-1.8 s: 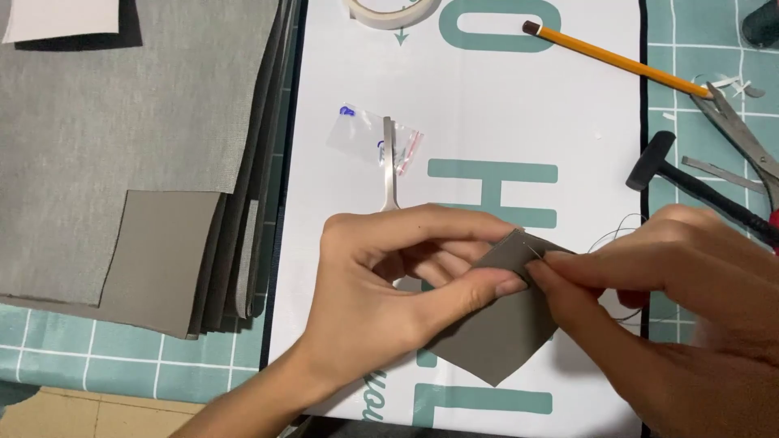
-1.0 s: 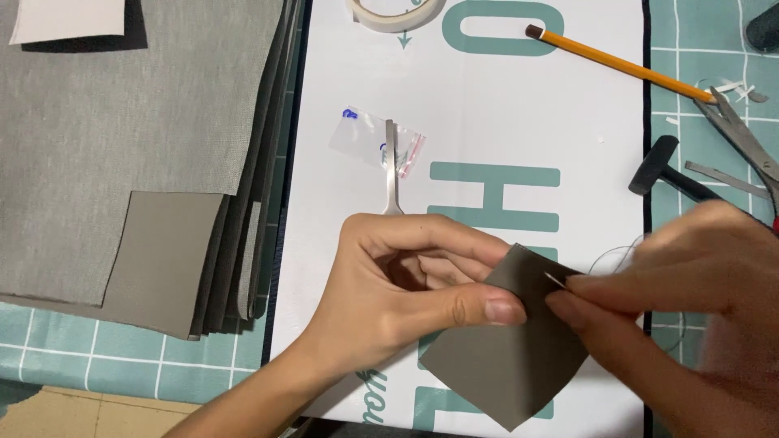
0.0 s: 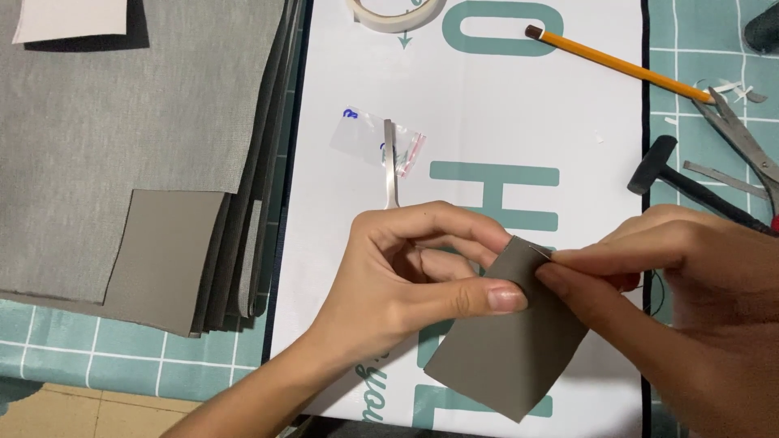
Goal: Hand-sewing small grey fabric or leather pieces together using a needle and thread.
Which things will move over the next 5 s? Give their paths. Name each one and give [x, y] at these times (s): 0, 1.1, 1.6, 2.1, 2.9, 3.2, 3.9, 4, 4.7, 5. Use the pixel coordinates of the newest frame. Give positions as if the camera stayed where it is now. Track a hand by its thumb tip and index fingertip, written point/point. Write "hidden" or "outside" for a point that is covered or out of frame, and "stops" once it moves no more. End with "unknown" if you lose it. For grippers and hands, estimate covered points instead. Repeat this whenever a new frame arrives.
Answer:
small grey leather card holder: [509, 331] [503, 333] [504, 328] [509, 299] [524, 243] [516, 235] [447, 249] [445, 247] [471, 260] [462, 251]
left hand: [509, 297]/[501, 250] [517, 289]/[513, 248] [519, 288]/[512, 249] [519, 275]/[519, 249] [500, 257]/[505, 242] [460, 275]/[493, 245] [487, 315]/[497, 324] [489, 321]/[502, 332] [505, 335]/[509, 346] [506, 320]/[517, 324]
right hand: [551, 278]/[561, 267] [571, 273]/[578, 266] unknown

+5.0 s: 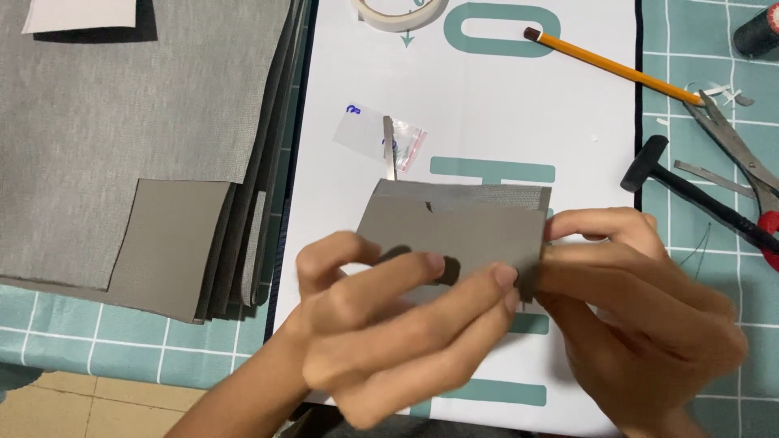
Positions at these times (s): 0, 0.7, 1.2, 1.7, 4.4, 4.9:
small grey leather card holder: [456, 234] [473, 208] [495, 152] [453, 159] [383, 126] [386, 121]
left hand: [497, 297]/[507, 303] [486, 262]/[501, 241] [493, 225]/[486, 166] [482, 215]/[458, 187] [419, 164]/[400, 142] [421, 165]/[396, 136]
right hand: [532, 255]/[534, 276] [518, 226]/[522, 230] [538, 216]/[508, 238] [491, 244]/[497, 245] outside outside/[762, 156]

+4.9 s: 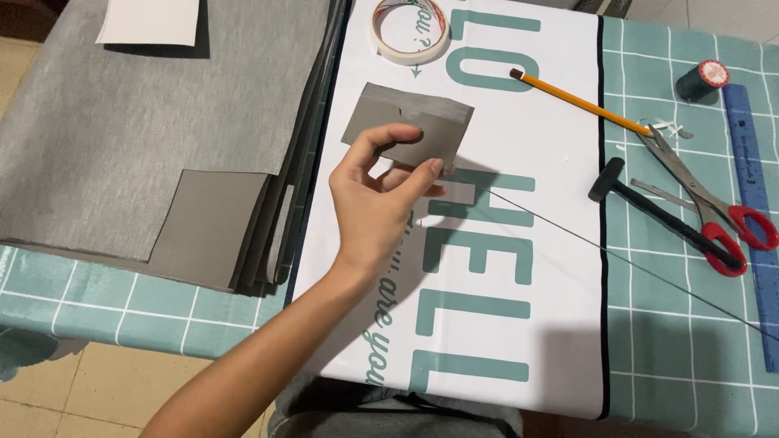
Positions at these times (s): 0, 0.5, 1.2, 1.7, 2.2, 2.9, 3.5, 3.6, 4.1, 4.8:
small grey leather card holder: [408, 125] [417, 127] [459, 135] [461, 189] [472, 221] [491, 239] [493, 244] [492, 242] stops
sewing needle with dark thread: hidden hidden [523, 184] [517, 169] [553, 158] [547, 228] [549, 236] [550, 235] [544, 225] [539, 226]
left hand: [433, 161]/[415, 138] [438, 164]/[422, 133] [469, 200]/[478, 189] [447, 158]/[372, 62] [495, 209]/[476, 204] [522, 222]/[521, 204] [525, 230]/[523, 214] [524, 227]/[522, 211] stops
right hand: [721, 194]/[706, 180] [756, 223]/[744, 209] [526, 205]/[517, 203] [518, 184]/[516, 183] [554, 187]/[544, 182] [557, 227]/[555, 254] [561, 236]/[556, 251] [561, 233]/[552, 247] [554, 229]/[548, 248] [549, 230]/[546, 249]

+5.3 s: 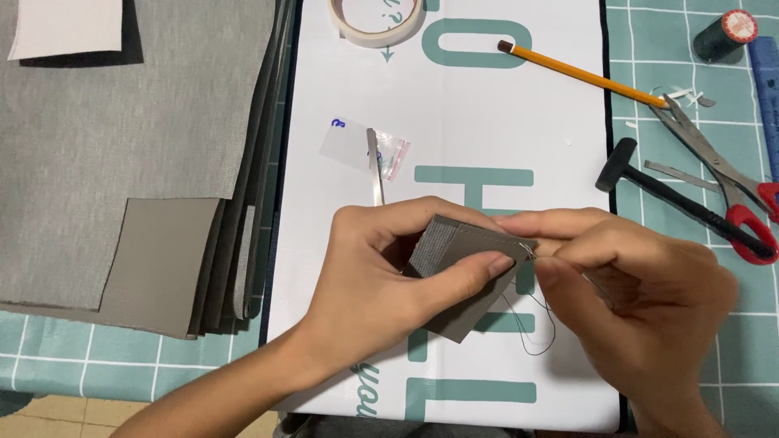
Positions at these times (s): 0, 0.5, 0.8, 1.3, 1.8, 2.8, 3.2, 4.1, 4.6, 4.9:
small grey leather card holder: [466, 275] [462, 258] [458, 253] [468, 202] [454, 197] [447, 279] [454, 276] [451, 277] [446, 299] [442, 304]
sewing needle with dark thread: [528, 251] [523, 243] [523, 243] [577, 200] [556, 206] [516, 219] [500, 226] [579, 168] hidden hidden
left hand: [505, 258]/[506, 237] [499, 252]/[504, 235] [495, 246]/[499, 231] [488, 270]/[501, 275] [482, 251]/[495, 257] [487, 267]/[502, 257] [500, 266]/[502, 256] [493, 263]/[498, 257] [490, 288]/[497, 277] [484, 295]/[492, 285]
right hand: [540, 252]/[540, 278] [535, 244]/[538, 270] [534, 248]/[531, 265] [595, 207]/[604, 181] [529, 260]/[532, 251] [527, 241]/[529, 257] [528, 246]/[513, 258] [593, 170]/[578, 185] [741, 100]/[738, 84] [772, 66]/[771, 82]

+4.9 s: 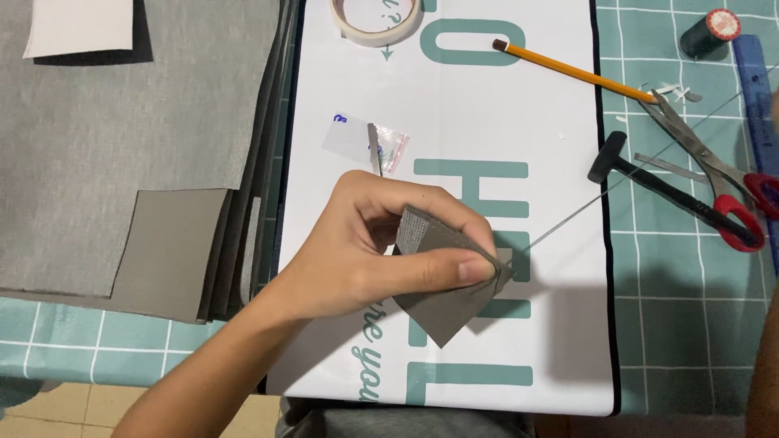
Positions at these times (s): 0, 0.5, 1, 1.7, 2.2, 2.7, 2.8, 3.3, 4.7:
small grey leather card holder: [446, 274] [439, 277] [437, 272] [431, 270] [431, 266] [425, 263] [428, 260] [450, 255] [437, 240]
sewing needle with dark thread: hidden hidden [546, 178] [547, 196] [498, 205] [483, 230] [480, 235] [463, 264] hidden
left hand: [485, 265]/[492, 255] [487, 245]/[492, 240] [484, 221]/[486, 222] [478, 209]/[485, 208] [474, 204]/[479, 205] [470, 201]/[478, 201] [470, 200]/[479, 197] [472, 228]/[490, 220] [487, 234]/[468, 195]
right hand: [759, 64]/[759, 79] [736, 60]/[741, 46] [513, 212]/[513, 183] [536, 190]/[511, 190] [533, 200]/[517, 193] [522, 199]/[492, 202] [538, 205]/[499, 209] [503, 266]/[505, 174] [522, 234]/[509, 226]

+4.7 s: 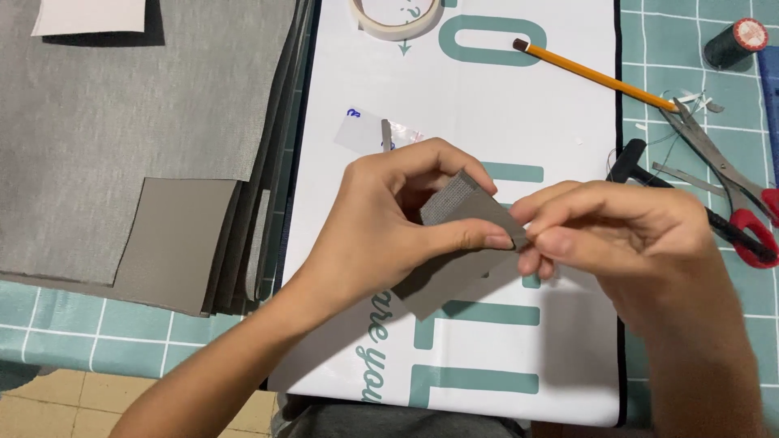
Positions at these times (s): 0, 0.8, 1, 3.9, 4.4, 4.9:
small grey leather card holder: [456, 246] [479, 224] [484, 224] [541, 206] [539, 244] [531, 320]
left hand: [510, 242]/[491, 201] [475, 217]/[498, 186] [485, 211]/[481, 196] [473, 275]/[482, 260] [480, 261]/[506, 258] [503, 285]/[517, 280]
right hand: [542, 243]/[528, 234] [541, 210]/[533, 202] [540, 207]/[530, 203] unknown

